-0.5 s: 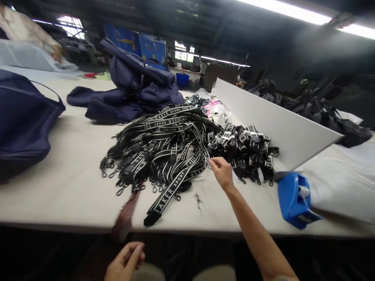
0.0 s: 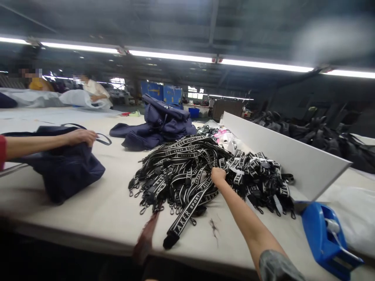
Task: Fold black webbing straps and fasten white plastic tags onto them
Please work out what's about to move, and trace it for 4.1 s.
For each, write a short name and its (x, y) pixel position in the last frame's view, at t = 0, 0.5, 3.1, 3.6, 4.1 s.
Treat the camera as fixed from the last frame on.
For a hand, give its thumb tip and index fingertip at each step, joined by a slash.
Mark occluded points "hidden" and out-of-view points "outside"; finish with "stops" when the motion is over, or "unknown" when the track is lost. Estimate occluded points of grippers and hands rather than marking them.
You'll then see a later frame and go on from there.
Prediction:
black lettered webbing strap: (214, 170) (201, 163) outside outside outside
right hand: (209, 172)/(211, 172) (203, 143)/(196, 150) unknown

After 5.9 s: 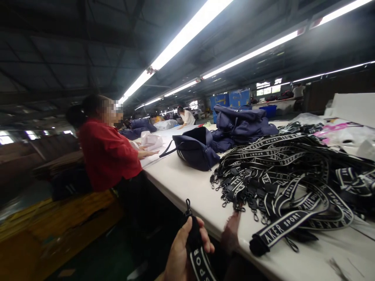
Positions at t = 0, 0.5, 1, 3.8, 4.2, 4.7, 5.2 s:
black lettered webbing strap: (200, 259) (221, 250) (214, 247) outside outside outside outside
left hand: (190, 217)/(199, 223) (172, 201)/(175, 197) (177, 203)/(179, 198) outside outside outside (250, 231)/(254, 236)
right hand: (222, 225)/(219, 220) outside outside outside outside outside outside

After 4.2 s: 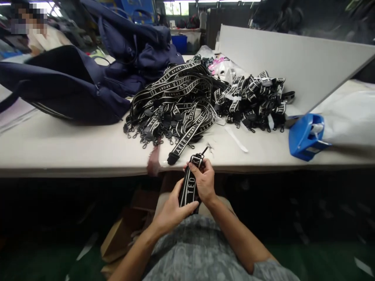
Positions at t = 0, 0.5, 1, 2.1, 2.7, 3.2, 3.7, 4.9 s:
black lettered webbing strap: (191, 186) (195, 181) (173, 185) (192, 186) (203, 178) (187, 174) (210, 183) (196, 199)
white plastic tag: (236, 138) (236, 138) (231, 132) (229, 143) (232, 149) (232, 169) (194, 182) (186, 193)
left hand: (197, 200)/(190, 181) (195, 197)/(192, 192) (164, 156)/(169, 157) (171, 146)/(174, 142) (171, 143)/(175, 141) (171, 144)/(173, 145) (181, 146)/(182, 152) (194, 199)/(198, 204)
right hand: (190, 164)/(195, 164) (196, 166)/(198, 163) (233, 136)/(234, 136) (227, 139)/(231, 139) (229, 143)/(228, 142) (228, 167)/(229, 170) unknown

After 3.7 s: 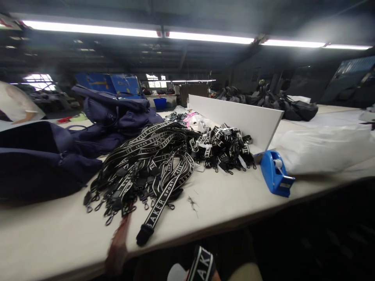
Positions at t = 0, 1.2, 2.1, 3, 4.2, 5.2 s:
black lettered webbing strap: (201, 265) outside outside outside outside outside
white plastic tag: (178, 273) outside outside outside outside outside
left hand: (158, 213)/(162, 219) outside outside outside outside unknown

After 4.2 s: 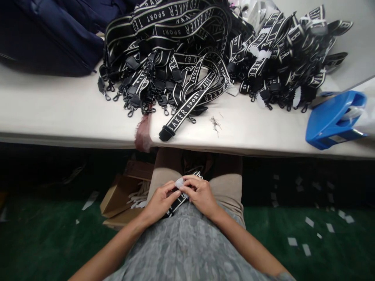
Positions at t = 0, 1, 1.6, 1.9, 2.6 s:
black lettered webbing strap: (183, 195) (177, 195) (178, 202) (177, 203) (172, 203)

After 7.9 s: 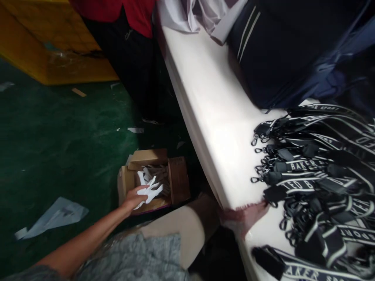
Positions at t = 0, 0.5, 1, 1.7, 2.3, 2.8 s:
bunch of white plastic tags: (149, 191) (89, 228) hidden outside outside outside
left hand: (146, 197)/(148, 187) (67, 280)/(88, 206) unknown

